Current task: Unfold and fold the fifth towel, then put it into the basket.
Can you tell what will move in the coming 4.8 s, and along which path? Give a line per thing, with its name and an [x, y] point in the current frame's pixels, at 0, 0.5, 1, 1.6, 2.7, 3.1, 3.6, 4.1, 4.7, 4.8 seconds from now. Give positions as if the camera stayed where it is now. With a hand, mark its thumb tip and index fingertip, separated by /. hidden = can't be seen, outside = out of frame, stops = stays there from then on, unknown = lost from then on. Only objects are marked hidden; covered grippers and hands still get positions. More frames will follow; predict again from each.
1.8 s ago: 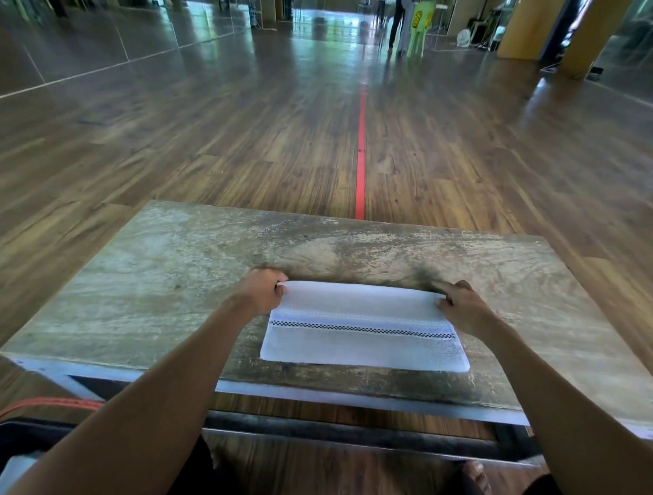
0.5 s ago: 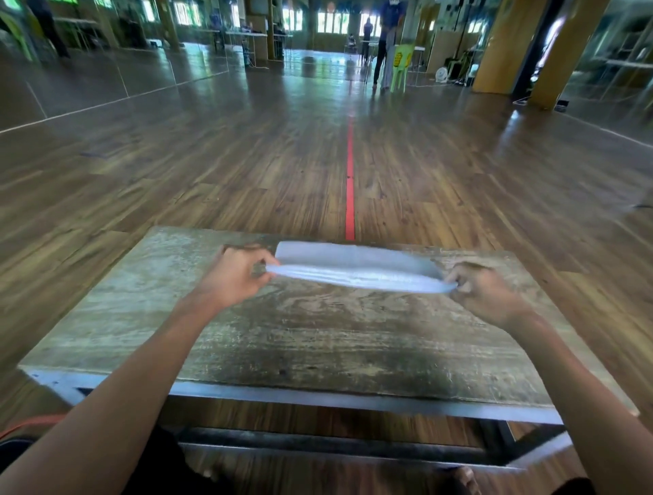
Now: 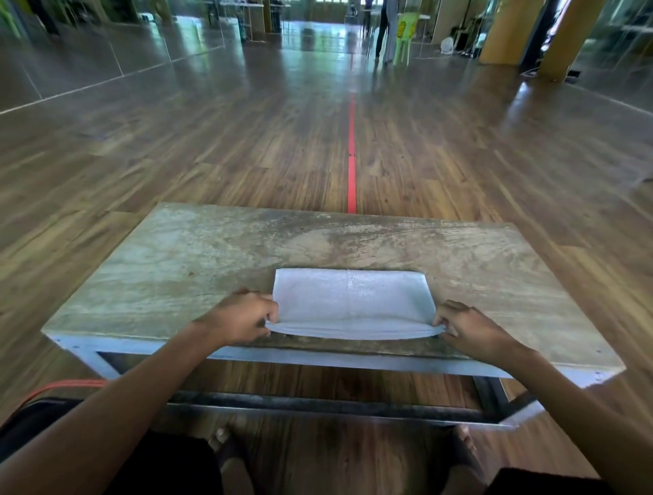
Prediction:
white towel with checkered stripe: [352, 302] [352, 306] [354, 305] [353, 306] [353, 306] [353, 306] [345, 307] [342, 300] [329, 300] [310, 299]
left hand: [272, 327]/[276, 317] [328, 329]/[329, 318] [332, 331]/[331, 324] [342, 358]/[339, 321] [306, 342]/[288, 315] [279, 341]/[269, 328] [273, 325]/[264, 324] [275, 323]/[268, 329] [254, 300]/[249, 305] [241, 286]/[235, 289]
right hand: [444, 337]/[436, 331] [390, 328]/[384, 313] [387, 326]/[387, 330] [351, 342]/[356, 318] [392, 341]/[412, 316] [360, 310]/[367, 299] [286, 271]/[276, 263] [283, 259]/[279, 258] [285, 243]/[282, 241] [283, 235]/[280, 232]

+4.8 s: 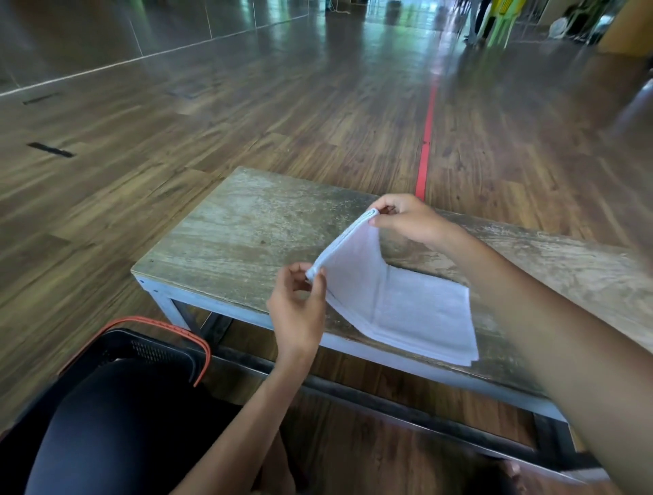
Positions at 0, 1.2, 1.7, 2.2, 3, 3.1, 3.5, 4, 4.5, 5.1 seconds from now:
white towel with checkered stripe: [386, 294] [406, 305] [404, 308] [417, 325] [422, 329] [421, 329] [424, 333] [434, 336] stops
left hand: [324, 268]/[317, 270] [433, 319]/[429, 301] [400, 298]/[411, 275] [399, 301]/[395, 283] [391, 278]/[394, 264] [397, 278]/[400, 269] [403, 286]/[402, 284] [404, 289]/[403, 290] [400, 281]/[400, 284] [427, 304]/[416, 281]
right hand: [370, 220]/[366, 217] [450, 274]/[448, 268] [424, 325]/[428, 293] [469, 292]/[470, 270] [468, 296]/[466, 287] [461, 298]/[461, 292] [460, 299]/[467, 299] [462, 290]/[469, 293] [463, 289]/[468, 292] [464, 291]/[456, 291]

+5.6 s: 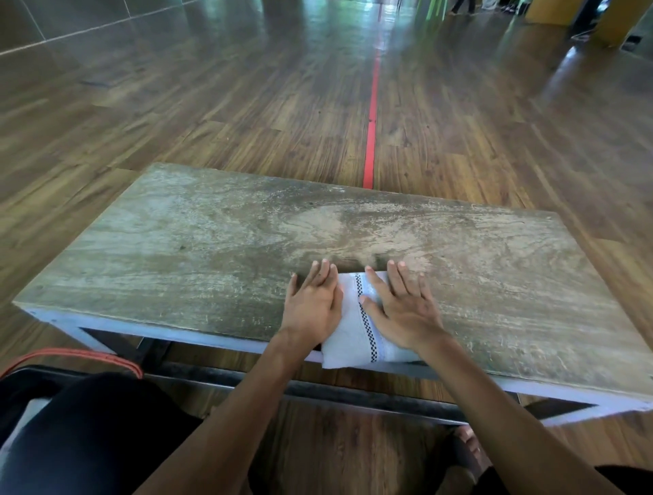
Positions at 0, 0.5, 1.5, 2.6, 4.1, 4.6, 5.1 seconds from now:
white towel with checkered stripe: [367, 318] [363, 318] [363, 321] [370, 314] [371, 317] [291, 330] outside
left hand: [337, 285]/[333, 262] [338, 357]/[335, 345] [349, 371]/[340, 369] [410, 330]/[391, 283] [334, 291]/[315, 268] [233, 318]/[221, 278] outside
right hand: [364, 296]/[371, 264] [341, 308]/[356, 266] [341, 300]/[354, 263] [412, 348]/[415, 350] [399, 289]/[413, 291] [347, 297]/[340, 274] outside

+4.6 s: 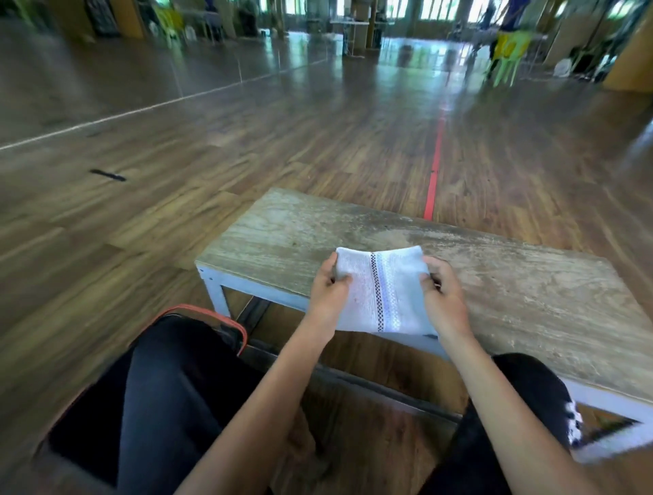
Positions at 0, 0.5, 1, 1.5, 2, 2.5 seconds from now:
white towel with checkered stripe: [383, 291] [173, 313] [132, 348] [163, 367] [162, 371] [171, 374]
left hand: [350, 275]/[344, 252] [121, 320]/[92, 295] [97, 372]/[68, 360] [142, 389]/[123, 386] [139, 387]/[119, 387] [165, 381]/[142, 378]
right hand: [423, 273]/[419, 258] [214, 276]/[205, 257] [158, 315]/[146, 307] [183, 342]/[171, 339] [177, 349]/[168, 338] [169, 363]/[170, 345]

